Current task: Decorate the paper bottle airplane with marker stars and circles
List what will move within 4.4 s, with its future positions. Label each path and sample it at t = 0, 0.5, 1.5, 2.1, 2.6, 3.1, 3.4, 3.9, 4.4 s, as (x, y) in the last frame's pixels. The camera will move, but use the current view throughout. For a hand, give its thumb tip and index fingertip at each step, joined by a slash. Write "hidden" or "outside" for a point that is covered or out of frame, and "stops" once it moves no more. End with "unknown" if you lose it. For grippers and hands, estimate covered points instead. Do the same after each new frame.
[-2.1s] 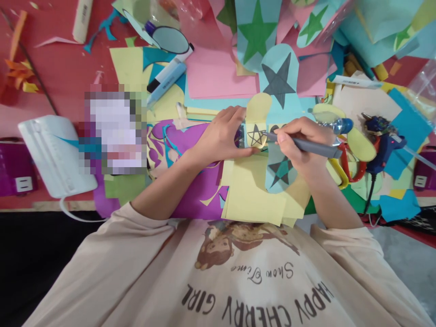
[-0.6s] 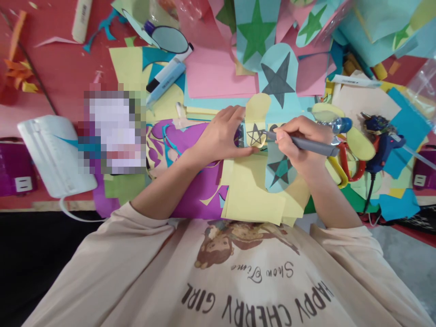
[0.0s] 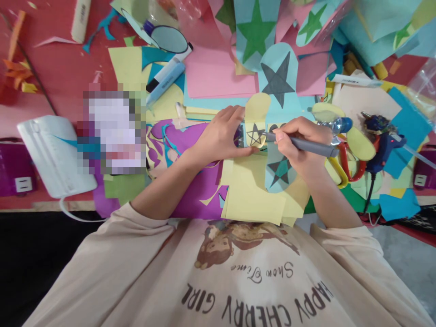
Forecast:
dark gray marker: (300, 144) (301, 144) (288, 148) (292, 149) (290, 146) (289, 147) (289, 146) (292, 147) (295, 144)
right hand: (276, 131)/(279, 145) (278, 133)/(281, 146) (261, 143)/(258, 145) (265, 141)/(265, 147) (264, 139)/(263, 142) (263, 141)/(260, 143) (263, 141)/(262, 142) (265, 140)/(263, 146) (268, 136)/(267, 142)

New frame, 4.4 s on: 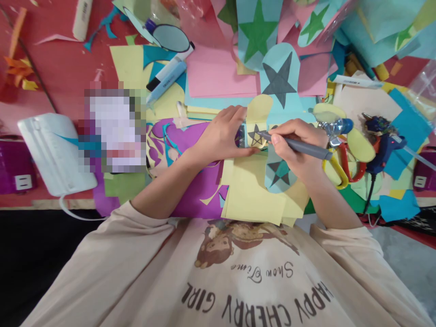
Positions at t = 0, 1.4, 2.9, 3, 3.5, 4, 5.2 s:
dark gray marker: (296, 144) (300, 144) (299, 147) (301, 145) (298, 147) (299, 146) (289, 154)
right hand: (269, 135)/(268, 142) (274, 136)/(274, 147) (273, 138)/(277, 151) (276, 136)/(277, 147) (274, 137)/(277, 150) (276, 135)/(280, 148) (265, 146)/(265, 155)

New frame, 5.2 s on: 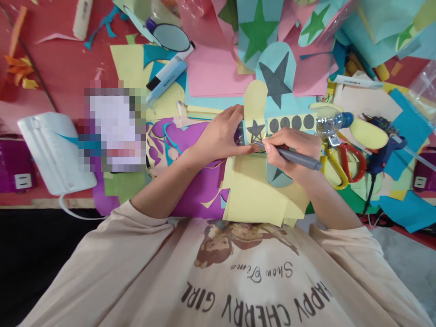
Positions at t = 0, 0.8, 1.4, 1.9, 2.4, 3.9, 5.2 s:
paper-covered bottle airplane: (290, 126) (289, 127) (289, 127) (290, 127) (289, 126) (290, 127) (281, 74)
dark gray marker: (289, 154) (294, 150) (295, 149) (300, 150) (296, 150) (296, 147) (306, 130)
left hand: (260, 152)/(254, 115) (258, 158)/(254, 115) (257, 158)/(254, 115) (258, 157)/(254, 115) (259, 157)/(255, 113) (258, 158)/(254, 115) (248, 132)/(233, 84)
right hand: (264, 146)/(264, 155) (269, 141)/(270, 150) (270, 139)/(273, 150) (275, 137)/(275, 148) (272, 140)/(275, 151) (272, 138)/(275, 147) (282, 134)/(306, 94)

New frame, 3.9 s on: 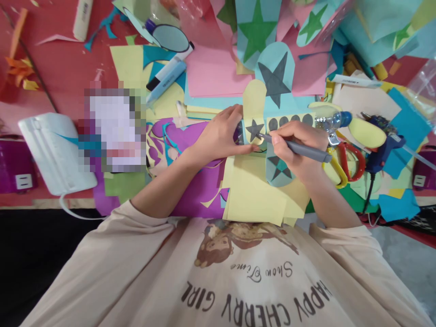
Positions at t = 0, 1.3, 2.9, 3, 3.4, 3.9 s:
paper-covered bottle airplane: (289, 126) (279, 74) (255, 82) (249, 89) (238, 118) (228, 121)
dark gray marker: (295, 146) (304, 129) (325, 111) (324, 112) (309, 106) (297, 113)
left hand: (257, 157)/(253, 115) (247, 131)/(232, 84) unknown
right hand: (271, 137)/(274, 146) (281, 134)/(305, 94) (299, 112)/(325, 83) (302, 117)/(326, 83) (288, 127)/(281, 96) (269, 125)/(284, 86)

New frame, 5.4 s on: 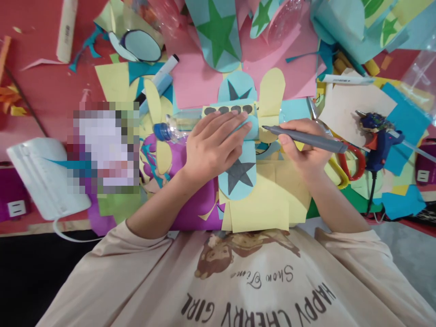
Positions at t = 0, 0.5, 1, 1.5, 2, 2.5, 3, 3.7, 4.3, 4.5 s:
dark gray marker: (305, 138) (302, 138) (302, 138) (314, 138) (322, 134) (347, 139) (322, 136) (309, 145) (301, 149) (300, 149)
left hand: (235, 138)/(253, 127) (234, 138)/(253, 127) (234, 138)/(251, 127) (234, 138)/(250, 128) (234, 138)/(250, 127) (237, 138)/(252, 122) (239, 140)/(254, 118) stops
right hand: (278, 136)/(277, 129) (275, 137)/(275, 129) (276, 137)/(277, 130) (285, 135)/(283, 130) (293, 132)/(290, 129) (316, 135)/(316, 122) (294, 131)/(292, 125) (281, 140)/(283, 135) (276, 143)/(273, 141) (275, 144)/(273, 142)

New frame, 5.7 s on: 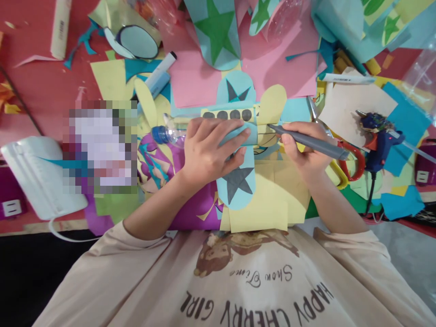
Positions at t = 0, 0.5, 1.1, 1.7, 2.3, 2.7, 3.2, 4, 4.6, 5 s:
dark gray marker: (308, 141) (305, 147) (303, 149) (298, 152) (314, 144) (306, 141) (311, 144) (312, 147) (295, 149) (293, 147)
left hand: (241, 149)/(252, 134) (241, 147)/(251, 132) (240, 144)/(252, 129) (241, 145)/(251, 128) (242, 146)/(251, 132) (240, 145)/(252, 131) (241, 144)/(254, 128) (240, 142)/(253, 122) (243, 141)/(254, 126) (241, 144)/(254, 126)
right hand: (282, 138)/(281, 130) (279, 142)/(274, 137) (276, 143)/(272, 142) (273, 146)/(271, 146) (286, 139)/(286, 131) (282, 137)/(281, 130) (284, 139)/(282, 136) (282, 140)/(282, 140) (272, 146)/(269, 137) (271, 145)/(270, 137)

